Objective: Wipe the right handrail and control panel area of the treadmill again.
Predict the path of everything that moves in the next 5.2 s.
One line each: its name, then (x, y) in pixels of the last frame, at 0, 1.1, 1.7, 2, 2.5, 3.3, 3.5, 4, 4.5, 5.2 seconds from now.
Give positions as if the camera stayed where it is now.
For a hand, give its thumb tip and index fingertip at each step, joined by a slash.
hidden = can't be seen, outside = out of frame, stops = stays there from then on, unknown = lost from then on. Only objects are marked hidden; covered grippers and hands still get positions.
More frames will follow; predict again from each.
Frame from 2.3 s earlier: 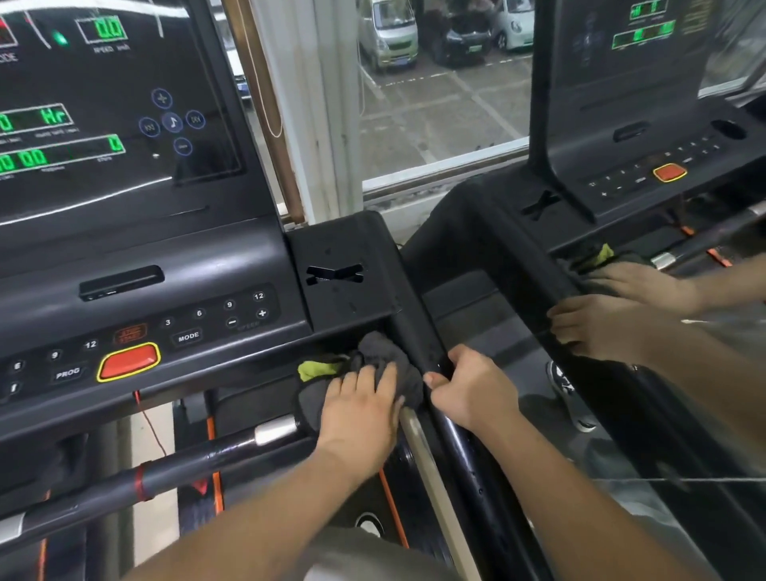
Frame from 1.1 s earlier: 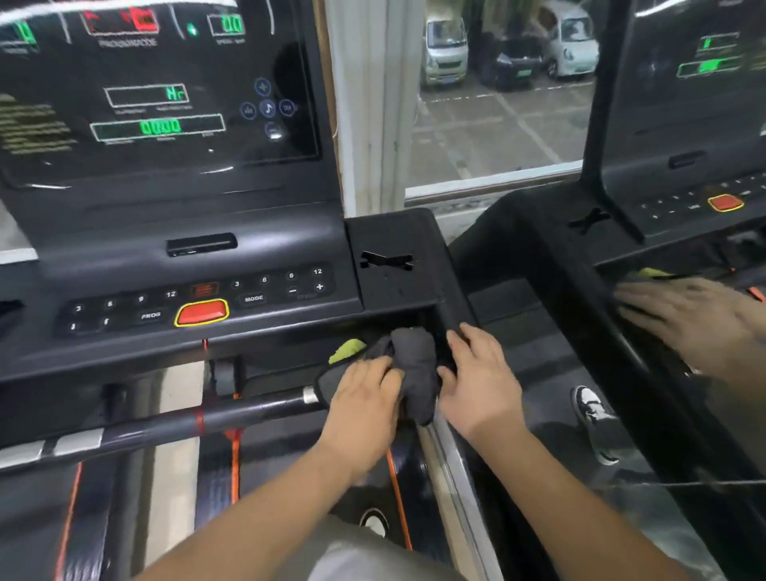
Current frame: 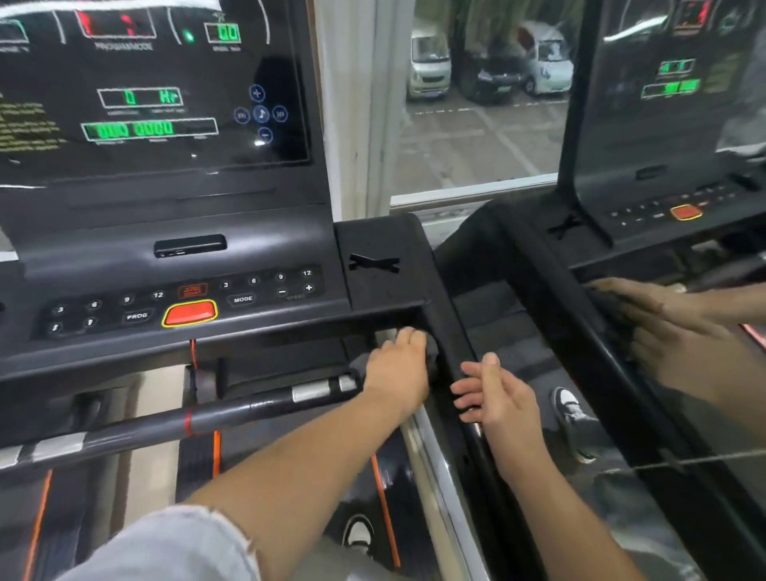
grey and green rag: (401, 357) (401, 366) (383, 269) (375, 245) (381, 244) (375, 231) (379, 263) (372, 228) (377, 262) (381, 229)
left hand: (410, 366)/(414, 344) (384, 339)/(402, 319) (325, 277)/(336, 276) (314, 266)/(324, 269) (324, 249)/(334, 247) (321, 250)/(332, 241) (325, 255)/(336, 247) (319, 249)/(332, 242) (324, 270)/(337, 269) (324, 260)/(335, 250)
right hand: (490, 355)/(461, 365) (390, 347)/(385, 339) (360, 293)/(375, 276) (364, 268)/(377, 229) (377, 276)/(376, 256) (356, 246)/(361, 238) (368, 299)/(375, 290) (352, 220)/(360, 212) (371, 299)/(375, 290) (357, 230)/(360, 214)

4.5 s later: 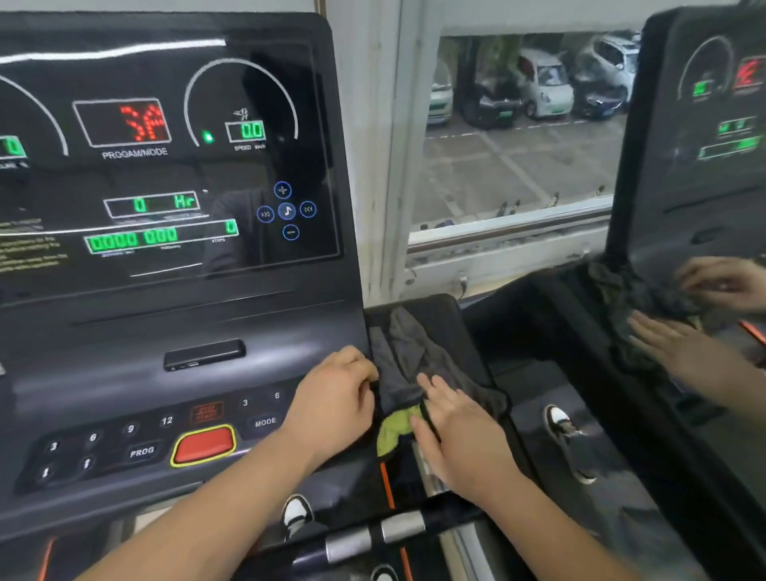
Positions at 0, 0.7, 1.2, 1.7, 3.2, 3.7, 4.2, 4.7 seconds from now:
grey and green rag: (419, 369) (417, 319) (422, 346) (514, 429) (475, 367) (523, 474) (474, 382) (514, 480)
left hand: (361, 389)/(375, 384) (361, 376)/(371, 359) (381, 394)/(396, 385) (401, 444)/(424, 441) (443, 461)/(442, 458) (464, 485)/(469, 485) (424, 471)/(431, 470) (444, 494)/(465, 462)
right hand: (416, 421)/(417, 399) (391, 323)/(392, 299) (409, 401)/(410, 386) (538, 377)/(525, 401) (469, 382)/(493, 367) (503, 538)/(528, 470) (470, 388)/(493, 356) (510, 523)/(550, 477)

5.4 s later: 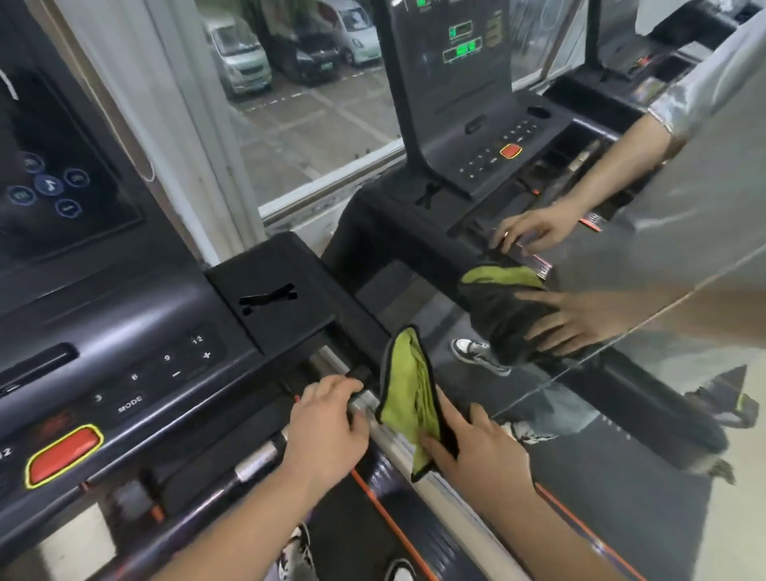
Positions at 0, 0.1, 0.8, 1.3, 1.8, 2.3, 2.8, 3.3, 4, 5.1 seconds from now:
grey and green rag: (410, 395) (427, 414) (378, 358) (346, 326) (376, 358) (336, 314) (373, 356) (457, 456) (433, 404) (560, 519)
left hand: (358, 416)/(361, 391) (360, 421)/(363, 399) (338, 414)/(342, 388) (311, 405)/(320, 385) (317, 387)/(327, 367) (306, 394)/(318, 373) (335, 396)/(346, 372) (424, 466)/(434, 438) (474, 403)/(443, 374) outside/(584, 543)
right hand: (424, 436)/(437, 379) (439, 454)/(451, 395) (392, 390)/(402, 341) (340, 327)/(372, 290) (376, 370)/(409, 338) (333, 328)/(361, 285) (371, 361)/(405, 327) (467, 476)/(489, 419) (564, 490)/(553, 489) (602, 531)/(610, 557)

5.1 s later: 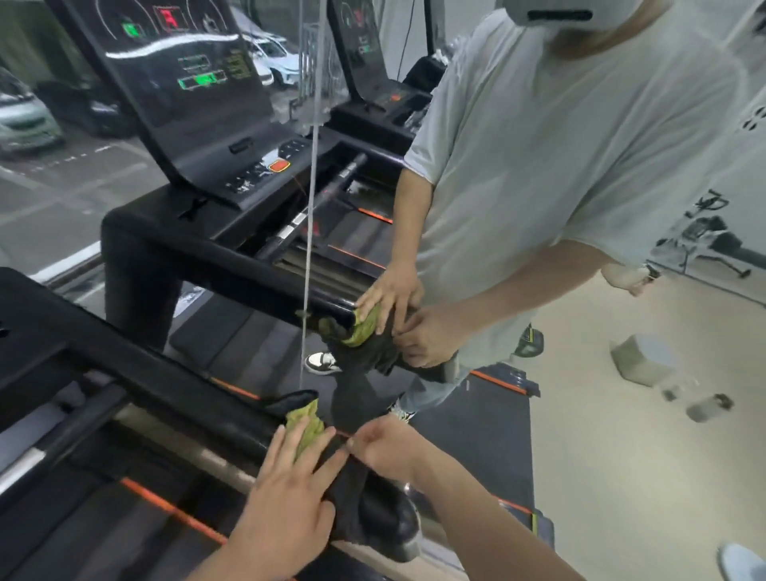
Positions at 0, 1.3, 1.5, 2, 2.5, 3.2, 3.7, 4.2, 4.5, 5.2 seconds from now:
grey and green rag: (321, 449) (355, 474) (387, 506) (393, 516) (374, 489) (380, 508) (296, 397) (313, 485) (349, 497) (375, 521)
left hand: (320, 515)/(345, 460) (397, 503)/(389, 482) (372, 532)/(391, 489) (420, 557)/(432, 543) (413, 567)/(397, 495) (358, 471)/(341, 485) (280, 317)/(284, 345) (366, 480)/(353, 454) (432, 562)/(420, 520) (428, 577)/(423, 546)
right hand: (348, 441)/(361, 461) (428, 457)/(418, 484) (437, 470)/(427, 495) (454, 481)/(442, 499) (438, 460)/(426, 478) (362, 454)/(402, 478) (322, 419)/(328, 424) (412, 469)/(409, 484) (453, 471)/(446, 498) (466, 475)/(461, 504)

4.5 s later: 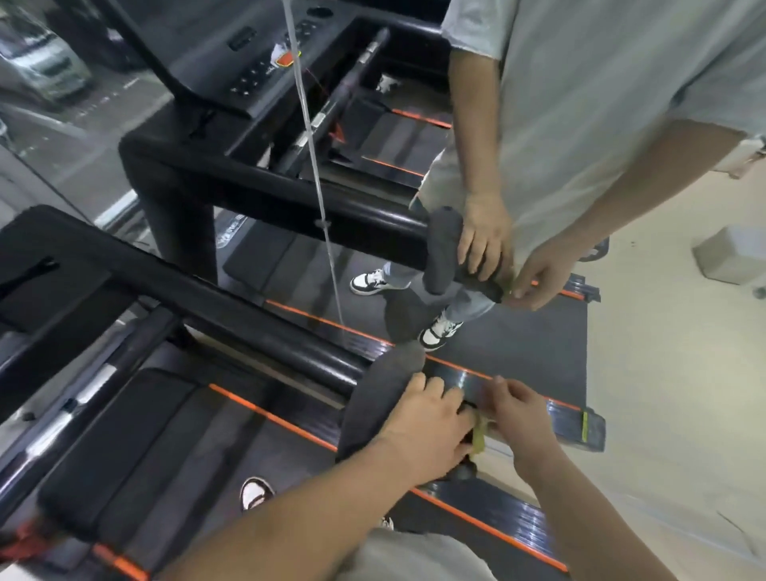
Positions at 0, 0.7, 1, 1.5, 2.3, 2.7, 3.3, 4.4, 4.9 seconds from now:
grey and green rag: (389, 401) (417, 421) (338, 380) (216, 316) (170, 293) (151, 299) (214, 303) (257, 438) (224, 306)
left hand: (473, 458)/(460, 421) (469, 469)/(464, 442) (368, 417)/(373, 363) (213, 286)/(218, 286) (181, 296)/(190, 280) (152, 257)/(163, 265) (236, 338)/(251, 319) (153, 377)/(178, 377) (175, 288)/(193, 322)
right hand: (496, 377)/(487, 401) (509, 381)/(504, 407) (420, 345)/(418, 369) (262, 276)/(269, 290) (236, 252)/(234, 270) (220, 277)/(227, 287) (276, 283)/(267, 297) (322, 313)/(341, 339) (297, 292)/(305, 313)

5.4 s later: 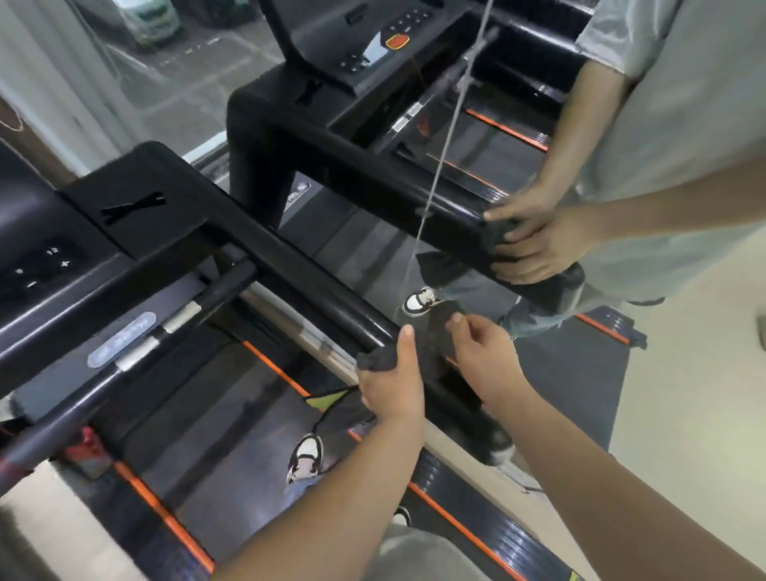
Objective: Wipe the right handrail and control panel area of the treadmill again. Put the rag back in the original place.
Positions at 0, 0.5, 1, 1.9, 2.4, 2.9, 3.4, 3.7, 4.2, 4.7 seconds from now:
grey and green rag: (413, 353) (490, 403) (372, 325) (260, 199) (439, 308) (589, 548) outside outside outside hidden
left hand: (403, 325)/(368, 360) (495, 372)/(486, 387) (394, 314)/(361, 261) (285, 215)/(272, 218) (457, 356)/(444, 352) (629, 489)/(606, 484) outside outside unknown
right hand: (457, 312)/(452, 337) (495, 330)/(480, 361) (368, 265)/(350, 287) (333, 213)/(337, 243) (479, 303)/(462, 330) (689, 480)/(648, 491) outside outside outside unknown

